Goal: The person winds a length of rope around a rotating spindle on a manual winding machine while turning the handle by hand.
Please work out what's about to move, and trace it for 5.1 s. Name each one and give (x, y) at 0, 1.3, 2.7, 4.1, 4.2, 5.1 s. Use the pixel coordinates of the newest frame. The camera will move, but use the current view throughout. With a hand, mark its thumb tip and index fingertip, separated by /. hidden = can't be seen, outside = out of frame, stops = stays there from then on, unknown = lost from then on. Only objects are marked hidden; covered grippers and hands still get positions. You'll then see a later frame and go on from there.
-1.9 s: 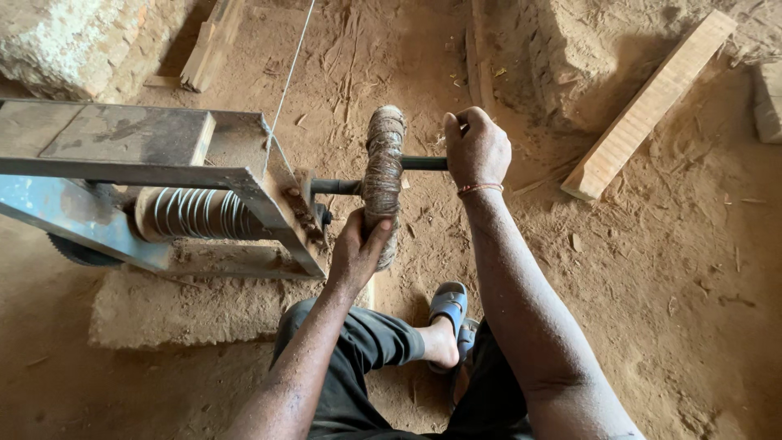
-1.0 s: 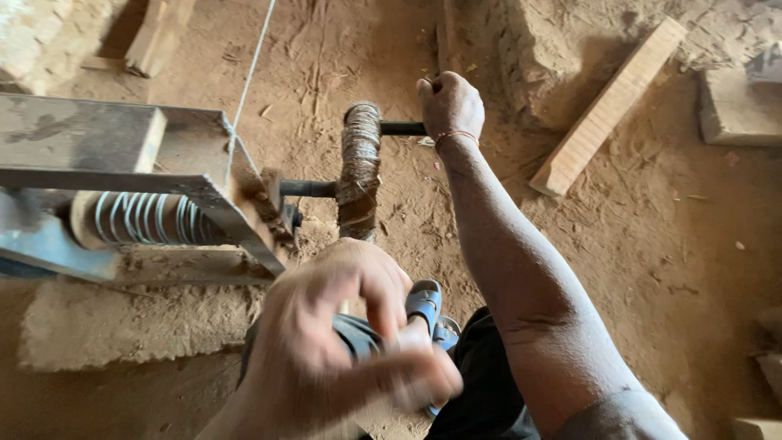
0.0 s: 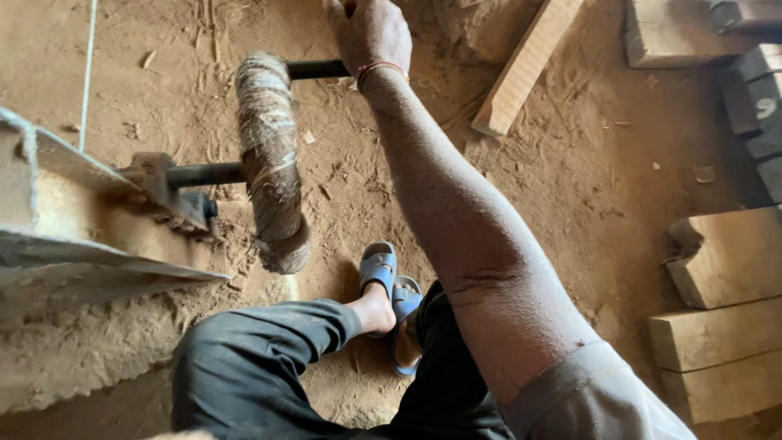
rope-wrapped handwheel with crank handle: (271, 165) (268, 152) (286, 171) (295, 170) (297, 168) (304, 167)
left hand: (507, 345)/(473, 283) (334, 212)/(266, 146) (299, 112)/(276, 76) (314, 178)/(285, 113) (311, 170)/(284, 103) (319, 150)/(279, 91)
right hand: (334, 1)/(349, 17) (312, 12)/(332, 29) (320, 133)/(329, 121) (328, 178)/(334, 166) (326, 183)/(337, 167) (333, 212)/(344, 196)

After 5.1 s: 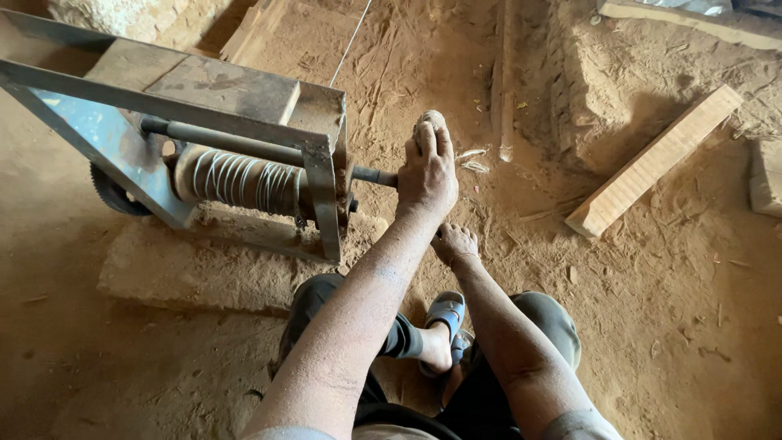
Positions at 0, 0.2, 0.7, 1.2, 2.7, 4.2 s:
left hand: (444, 166)/(435, 122) (439, 176)/(437, 134) (434, 177)/(436, 129) (434, 164)/(433, 112) (430, 131)/(425, 128) (432, 161)/(433, 114)
right hand: (428, 234)/(440, 228) (429, 235)/(441, 230) (421, 247)/(437, 245) (418, 254)/(435, 250) (434, 252)/(439, 252) (441, 264)/(451, 259)

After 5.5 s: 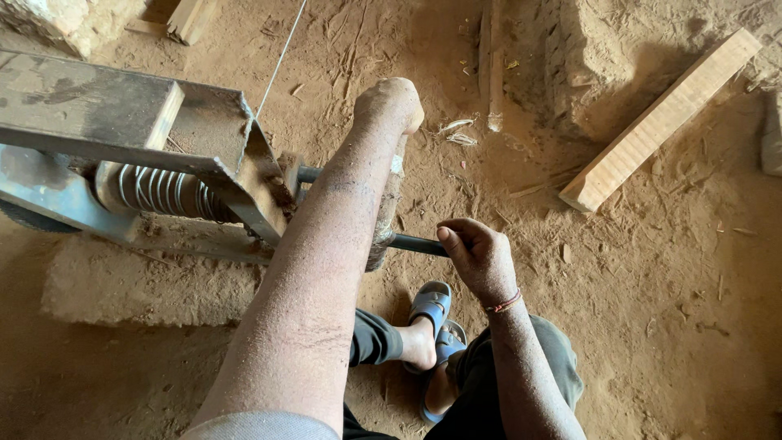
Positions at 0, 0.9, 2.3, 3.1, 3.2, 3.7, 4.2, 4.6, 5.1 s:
rope-wrapped handwheel with crank handle: (389, 183) (393, 183) (382, 179) (372, 187) (372, 185) (373, 180) (374, 178) (378, 173) (380, 174)
left hand: (400, 120)/(396, 116) (408, 116)/(402, 111) (360, 258)/(369, 252) (364, 226)/(369, 227) (366, 226)/(368, 226) (369, 216)/(366, 211) (365, 231)/(360, 206) (372, 260)/(361, 226) (381, 260)/(370, 227)
right hand: (442, 231)/(442, 226) (482, 208)/(476, 207) (493, 156)/(492, 161) (474, 112)/(480, 123) (476, 107)/(482, 120) (475, 92)/(482, 105) (477, 81)/(485, 92) (479, 73)/(485, 85) (478, 70)/(485, 79)

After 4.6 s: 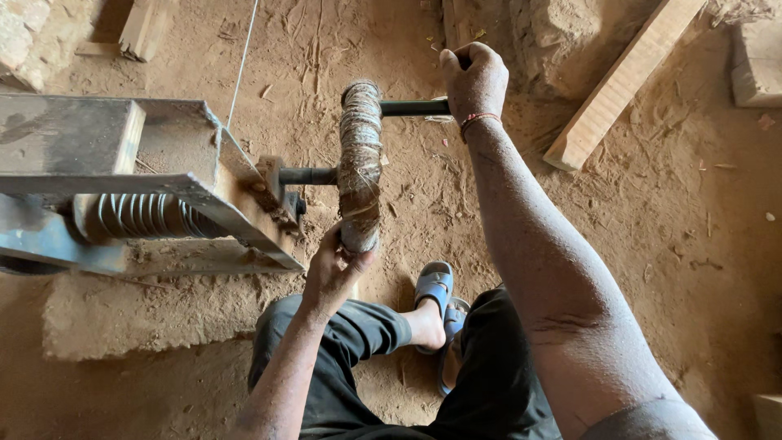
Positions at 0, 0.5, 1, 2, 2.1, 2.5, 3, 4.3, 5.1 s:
left hand: (369, 257)/(352, 225) (377, 255)/(361, 225) (373, 247)/(361, 220) (368, 218)/(367, 212) (368, 214)/(369, 215) (371, 201)/(367, 208) (380, 226)/(316, 183) (389, 177)/(329, 128) (384, 152)/(341, 100)
right hand: (446, 53)/(454, 64) (445, 50)/(453, 58) (436, 42)/(446, 61) (386, 105)/(406, 102) (386, 105)/(405, 104) (386, 104)/(404, 105) (389, 107)/(407, 107) (390, 116)/(404, 113) (395, 136)/(407, 118)

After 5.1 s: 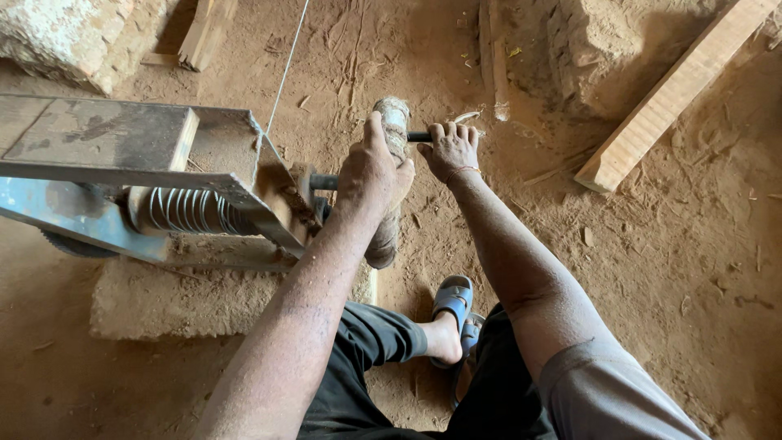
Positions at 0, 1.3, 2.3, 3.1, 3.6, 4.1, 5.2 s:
left hand: (405, 160)/(368, 112) (411, 124)/(392, 114) (395, 184)/(381, 132) (390, 167)/(371, 117) (389, 144)/(376, 107) (394, 121)/(384, 104) (395, 168)/(375, 113)
right hand: (420, 147)/(432, 131) (413, 187)/(428, 174) (412, 206)/(423, 200) (404, 231)/(421, 222) (404, 248)/(422, 232) (404, 255)/(423, 248) (400, 260)/(416, 257)

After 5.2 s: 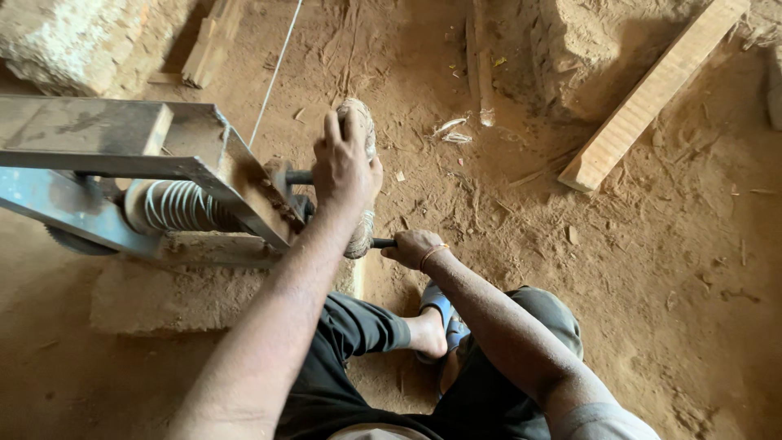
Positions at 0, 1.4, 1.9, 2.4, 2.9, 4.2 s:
left hand: (368, 161)/(346, 110) (368, 120)/(354, 100) (371, 123)/(364, 118) (372, 124)/(363, 118) (380, 124)/(372, 126) (376, 158)/(362, 104)
right hand: (381, 253)/(398, 251) (389, 250)/(403, 245) (398, 242)/(400, 229) (411, 221)/(411, 214) (419, 204)/(418, 200) (456, 158)/(447, 156)

